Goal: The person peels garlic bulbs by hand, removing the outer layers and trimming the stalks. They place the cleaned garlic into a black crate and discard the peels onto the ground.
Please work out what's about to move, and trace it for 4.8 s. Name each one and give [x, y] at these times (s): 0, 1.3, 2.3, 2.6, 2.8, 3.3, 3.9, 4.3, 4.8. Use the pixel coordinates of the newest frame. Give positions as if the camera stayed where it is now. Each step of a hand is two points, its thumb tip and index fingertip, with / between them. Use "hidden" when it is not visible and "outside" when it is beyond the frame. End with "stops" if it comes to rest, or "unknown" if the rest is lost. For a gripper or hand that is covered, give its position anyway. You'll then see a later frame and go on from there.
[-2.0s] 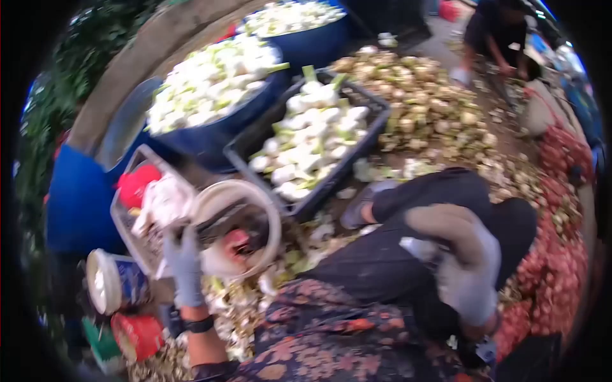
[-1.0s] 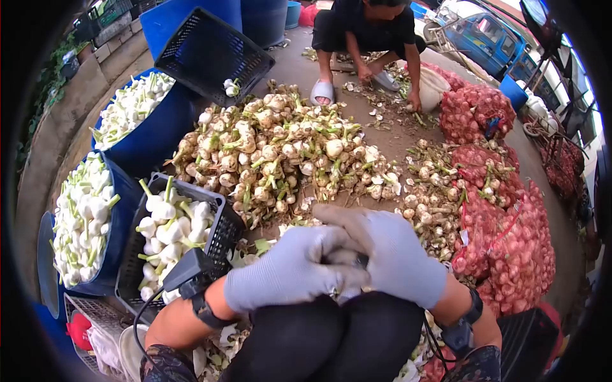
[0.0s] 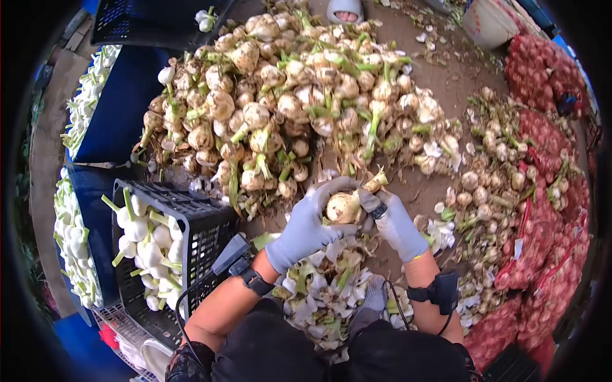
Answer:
large garlic bulb with green stalk: [343, 207] [310, 232] [324, 231] [294, 208] [332, 247] [326, 249] [323, 235] [315, 227] [290, 228]
left hand: [356, 231]/[350, 181] [308, 231]/[310, 207] [328, 243]/[326, 217] [303, 221]/[295, 194] [334, 268]/[326, 222] [337, 273]/[326, 229] [338, 268]/[327, 213] [327, 244]/[315, 201] [272, 220]/[284, 191]
right hand: [364, 191]/[353, 193] [328, 255]/[317, 236] [342, 250]/[334, 233] [334, 305]/[312, 298] [355, 247]/[344, 239] [340, 237]/[334, 255] [353, 239]/[344, 221] [327, 254]/[318, 245] [323, 263]/[327, 236]

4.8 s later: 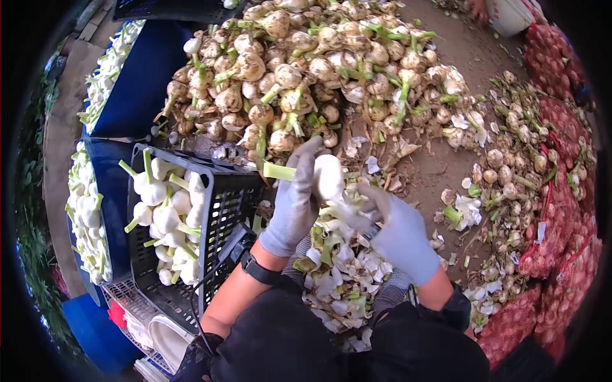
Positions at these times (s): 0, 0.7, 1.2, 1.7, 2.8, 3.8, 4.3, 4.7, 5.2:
large garlic bulb with green stalk: [326, 178] [335, 191] [325, 171] [284, 180] hidden hidden hidden hidden hidden
garlic bulb with thick green stalk: hidden hidden hidden hidden hidden [363, 212] [351, 203] [347, 201] [343, 193]
left hand: [309, 163]/[319, 142] [307, 165]/[342, 152] [293, 158]/[331, 152] [281, 184]/[288, 152] [355, 167]/[355, 150] [363, 230]/[370, 194] [350, 212]/[350, 181] [352, 223]/[345, 179] [350, 210]/[349, 203]
right hand: [358, 221]/[362, 193] [395, 190]/[397, 184] [351, 192]/[342, 159] [386, 198]/[370, 176] [377, 104]/[386, 102] [375, 200]/[369, 210] [372, 197]/[362, 198] [370, 199]/[360, 212] [363, 204]/[358, 195]

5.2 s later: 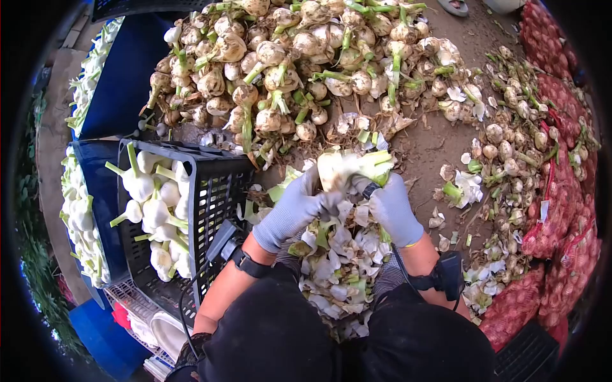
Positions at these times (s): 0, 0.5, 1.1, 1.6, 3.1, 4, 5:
garlic bulb with thick green stalk: [335, 171] [332, 186] [296, 160] hidden hidden hidden hidden
garlic bulb with pale green stalk: hidden hidden hidden hidden hidden [340, 188] [312, 170]
left hand: [342, 188]/[342, 182] [331, 174]/[335, 167] [268, 150]/[297, 140] [123, 208]/[97, 186] [283, 127]/[259, 105] [323, 170]/[348, 171] [281, 152]/[313, 138]
right hand: [357, 182]/[351, 172] [376, 182]/[382, 175] [342, 244]/[330, 229] [382, 186]/[370, 184] [372, 162]/[354, 164] [357, 188]/[358, 184] [372, 212]/[371, 201]

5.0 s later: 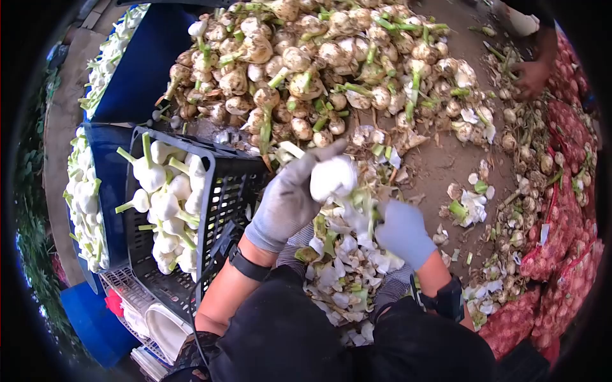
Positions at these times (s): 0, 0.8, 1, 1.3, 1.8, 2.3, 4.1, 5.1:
small garlic bulb with dry stalk: hidden [344, 148] [349, 162] [364, 178] [373, 185] [374, 180] hidden hidden
left hand: [306, 158]/[336, 147] [326, 163]/[317, 133] [352, 182]/[347, 148] [363, 198]/[366, 163] [370, 200]/[382, 169] [371, 181]/[377, 165] [233, 18]/[253, 8] [357, 166]/[370, 158]
right hand: [382, 224]/[381, 213] [350, 144]/[345, 129] [371, 154]/[364, 145] [379, 191]/[368, 185] [387, 184]/[377, 193] [396, 182]/[401, 183] [361, 127]/[351, 109] [381, 180]/[378, 178]

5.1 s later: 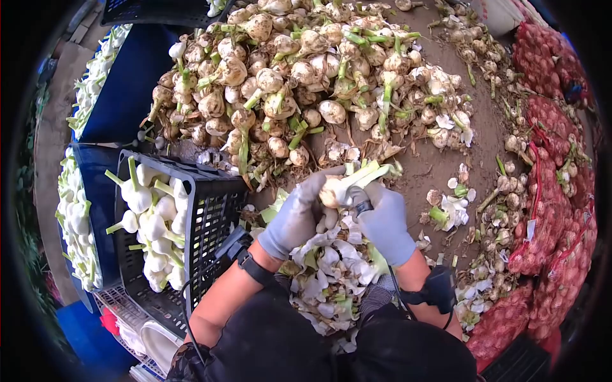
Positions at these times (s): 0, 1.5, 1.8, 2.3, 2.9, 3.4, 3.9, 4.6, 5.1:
small garlic bulb with green stalk: hidden hidden [341, 167] [331, 180] [330, 178] [331, 191] [319, 170] hidden hidden
small garlic bulb with brown stalk: hidden hidden hidden hidden hidden hidden hidden [355, 215] [341, 180]
left hand: [327, 184]/[342, 174] [250, 40]/[274, 30] [351, 184]/[346, 149] [339, 194]/[334, 162] [333, 180]/[341, 170] [334, 182]/[337, 174] [303, 152]/[323, 156] [291, 105]/[293, 93] [351, 194]/[343, 163]
right hand: [353, 194]/[351, 192] [381, 132]/[389, 129] [357, 162]/[350, 156] [353, 184]/[342, 182] [346, 190]/[340, 181] [359, 203]/[356, 194] [347, 190]/[348, 159] [375, 212]/[364, 201] [366, 190]/[364, 168]

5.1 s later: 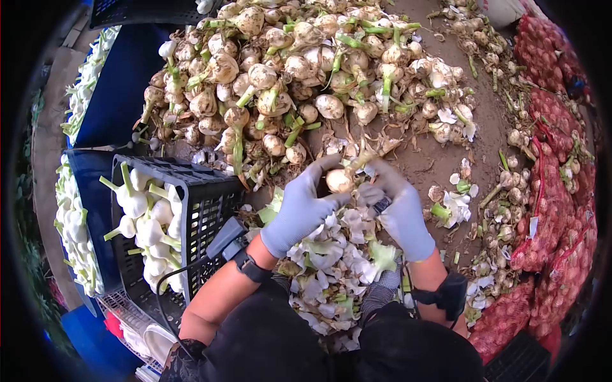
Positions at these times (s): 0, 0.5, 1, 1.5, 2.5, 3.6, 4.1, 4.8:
small garlic bulb with brown stalk: [339, 180] [341, 187] [338, 175] [335, 193] hidden hidden hidden hidden
large round garlic bulb: [330, 106] [330, 106] [330, 106] [330, 106] hidden [331, 208] [323, 200] [326, 205]
left hand: [350, 196]/[342, 162] [350, 207]/[346, 168] [329, 177]/[344, 154] [347, 209]/[341, 173] [221, 65]/[244, 45] [328, 207]/[339, 178] [301, 190]/[329, 178] [332, 224]/[328, 176]
right hand: [366, 191]/[363, 168] [357, 185]/[352, 198] [358, 184]/[351, 166] [382, 182]/[386, 177] [326, 114]/[323, 90] [358, 195]/[351, 208] [346, 206]/[357, 200] [355, 208]/[360, 202]

